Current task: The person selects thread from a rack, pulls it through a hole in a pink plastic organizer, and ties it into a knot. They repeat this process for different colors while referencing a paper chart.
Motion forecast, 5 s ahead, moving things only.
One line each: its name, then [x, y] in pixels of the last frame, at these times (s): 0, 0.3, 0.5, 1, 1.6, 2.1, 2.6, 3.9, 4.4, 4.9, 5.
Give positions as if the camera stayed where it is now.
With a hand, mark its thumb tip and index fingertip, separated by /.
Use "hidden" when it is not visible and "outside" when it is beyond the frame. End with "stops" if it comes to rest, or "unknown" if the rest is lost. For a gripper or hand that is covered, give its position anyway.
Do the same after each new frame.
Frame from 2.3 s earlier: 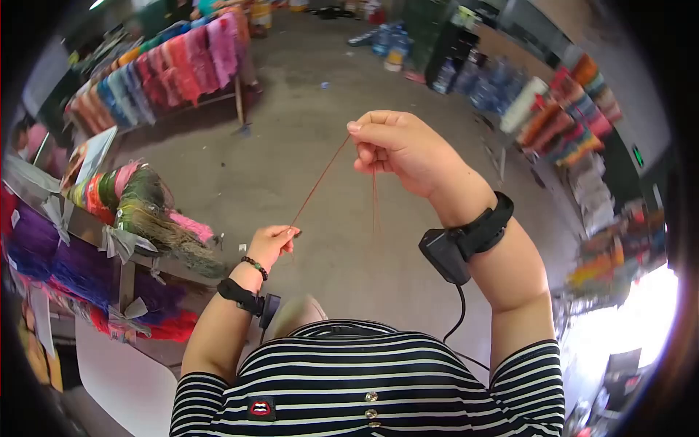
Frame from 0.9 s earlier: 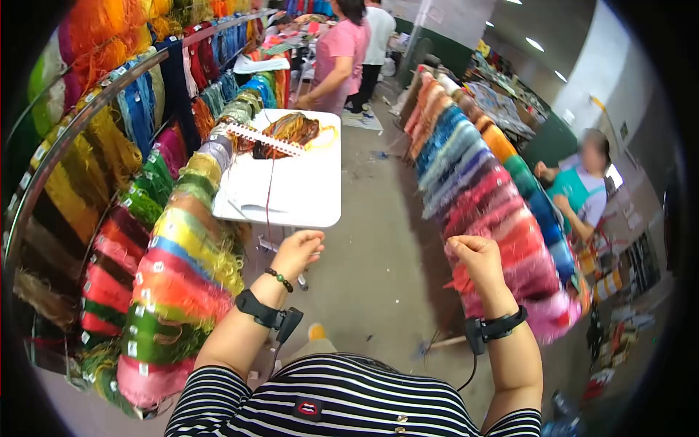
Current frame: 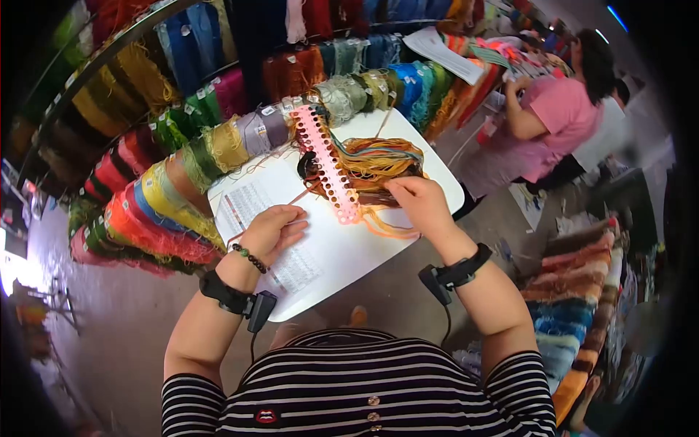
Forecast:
rust-orange thread strand: [339, 202] [327, 188] [323, 177] [328, 174] [331, 181] [333, 177] [319, 184] [285, 222] stops
left hand: [293, 211]/[300, 212] [314, 195]/[316, 193] [319, 186]/[314, 182] [327, 180]/[316, 169] [321, 179]/[312, 170] [328, 175]/[322, 167] [293, 179]/[298, 177] [263, 256]/[264, 252] [261, 254]/[260, 251] stops
right hand: [393, 184]/[392, 184] [344, 180]/[343, 182] [332, 174]/[334, 181] [336, 171]/[342, 181] [340, 174]/[337, 175] [339, 177]/[337, 177] [336, 177]/[337, 178] [350, 120]/[346, 125] [323, 67]/[322, 68] [288, 74]/[284, 64] [278, 81]/[274, 70]

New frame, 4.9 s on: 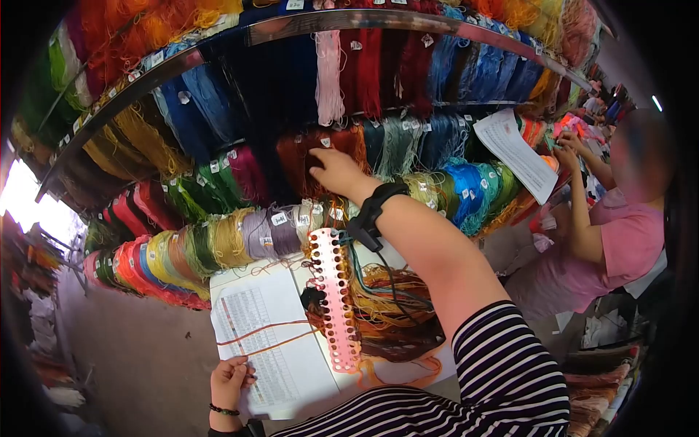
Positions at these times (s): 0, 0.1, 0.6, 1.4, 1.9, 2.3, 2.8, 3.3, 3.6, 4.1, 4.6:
rust-orange thread strand: [278, 344] [279, 344] [280, 345] [280, 345] [280, 345] [279, 345] [279, 345] [279, 346] [279, 345] [278, 340] [293, 356]
rust-orange thread strand: hidden hidden hidden hidden hidden hidden hidden [330, 152] [336, 148] [414, 224] [484, 357]
left hand: [242, 365]/[244, 361] [242, 365]/[245, 361] [240, 364]/[244, 359] [241, 364]/[243, 360] [241, 364]/[242, 360] [240, 364]/[243, 359] [240, 364]/[242, 359] [240, 364]/[242, 359] [240, 365]/[243, 360] [240, 368]/[244, 363] [279, 382]/[282, 365]
right hand: [313, 169]/[313, 150] [301, 175]/[301, 155] [339, 149]/[334, 144] [303, 174]/[305, 154] [329, 147]/[332, 148] [329, 147]/[333, 149] [326, 151]/[327, 152] [329, 150]/[330, 151] [340, 145]/[339, 148] [450, 255]/[446, 254] [513, 379]/[509, 373]

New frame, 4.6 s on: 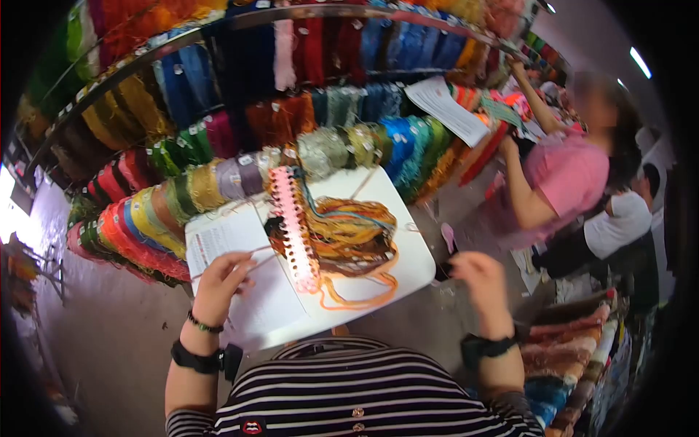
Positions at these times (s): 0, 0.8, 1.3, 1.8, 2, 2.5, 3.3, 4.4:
rust-orange thread strand: [258, 263] [230, 278] stops
rust-orange thread strand: [426, 245] [319, 258] [282, 250] [285, 247] [284, 248] [286, 244] [234, 294] [261, 275]
left hand: [244, 267]/[248, 257] [318, 275]/[325, 271] [278, 258]/[279, 252] [290, 256]/[282, 241] [288, 256]/[279, 239] [293, 254]/[287, 237] [148, 319]/[154, 323] [226, 288]/[231, 285]
right hand: [460, 263]/[456, 260] [335, 222]/[330, 233] [291, 250]/[294, 257] [296, 247]/[301, 256] [295, 249]/[298, 257] [302, 245]/[301, 245] [296, 253]/[297, 250] [299, 104]/[301, 105]

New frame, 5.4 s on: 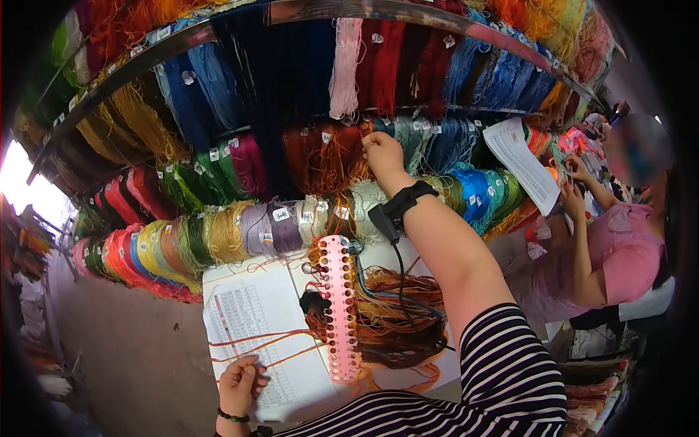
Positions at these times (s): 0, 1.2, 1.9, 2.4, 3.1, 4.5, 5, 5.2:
rust-orange thread strand: [291, 356] [289, 355] [309, 353] [251, 376] stops
rust-orange thread strand: [364, 143] [377, 136] [507, 328] [394, 419] [380, 424] [344, 391] [331, 347] [332, 344]
left hand: [250, 366]/[255, 361] [252, 367]/[257, 362] [296, 376]/[304, 369] [386, 415]/[391, 410] [369, 412]/[374, 410] [339, 399]/[339, 392] [322, 349]/[319, 340] [324, 347]/[320, 335]
right hand: [365, 141]/[364, 142] [398, 148]/[388, 145] [571, 381]/[570, 378] [403, 431]/[405, 425] [396, 425]/[394, 429] [348, 391]/[340, 390] [339, 346]/[346, 348] [340, 347]/[345, 350]

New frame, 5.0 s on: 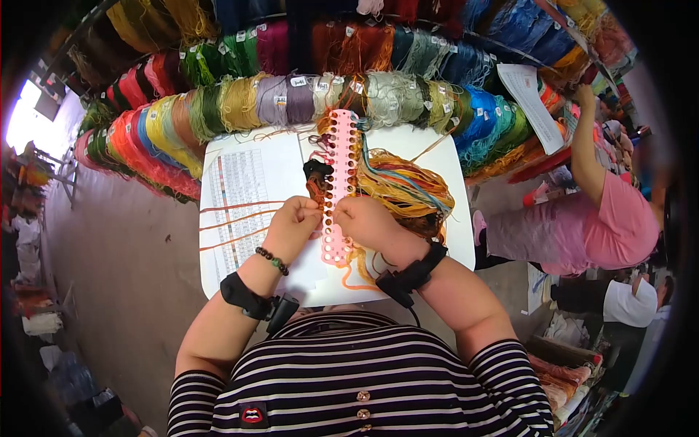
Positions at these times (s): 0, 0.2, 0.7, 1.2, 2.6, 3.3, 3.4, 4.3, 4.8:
rust-orange thread strand: [328, 215] [329, 212] [332, 216] [335, 211] [280, 232] stops
navy thread skein: [299, 35] [299, 35] [299, 35] [299, 35] [299, 35] [299, 35] [299, 35] outside [296, 2]
left hand: [318, 215]/[316, 207] [321, 213]/[318, 201] [312, 210]/[311, 192] [333, 227]/[338, 201] [248, 243]/[252, 232] [243, 235]/[247, 229] stops
right hand: [336, 214]/[342, 219] [337, 215]/[341, 222] [344, 211]/[342, 211] [348, 203]/[346, 205] [376, 146]/[372, 150] [332, 42]/[333, 37] [317, 42]/[316, 37] [287, 55]/[280, 52] [319, 37]/[317, 36]

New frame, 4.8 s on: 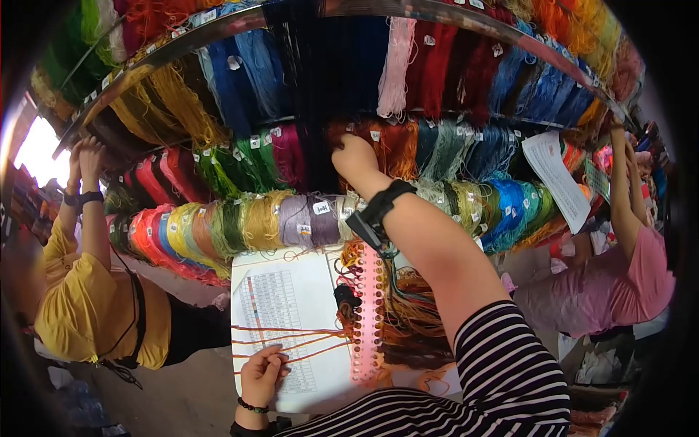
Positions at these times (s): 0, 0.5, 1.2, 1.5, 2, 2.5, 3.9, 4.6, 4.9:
rust-orange thread strand: [315, 353] [315, 353] [315, 353] [315, 352] [314, 353] [314, 355] outside stops
dark brown thread strand: hidden hidden [340, 146] [339, 147] [349, 143] [348, 145] [389, 427] [384, 409] [390, 427]
left hand: [277, 358]/[279, 349] [278, 358]/[280, 349] [278, 359]/[279, 349] [277, 358]/[280, 349] [278, 360]/[280, 350] [278, 361]/[280, 350] [377, 426]/[379, 423] [357, 416]/[360, 405] [386, 425]/[386, 426]
right hand: [338, 146]/[336, 141] [335, 141]/[341, 144] [342, 144]/[338, 143] [340, 143]/[337, 144] [352, 141]/[347, 146] [351, 143]/[347, 146] outside/[381, 425] [411, 414]/[414, 409] outside/[386, 431]

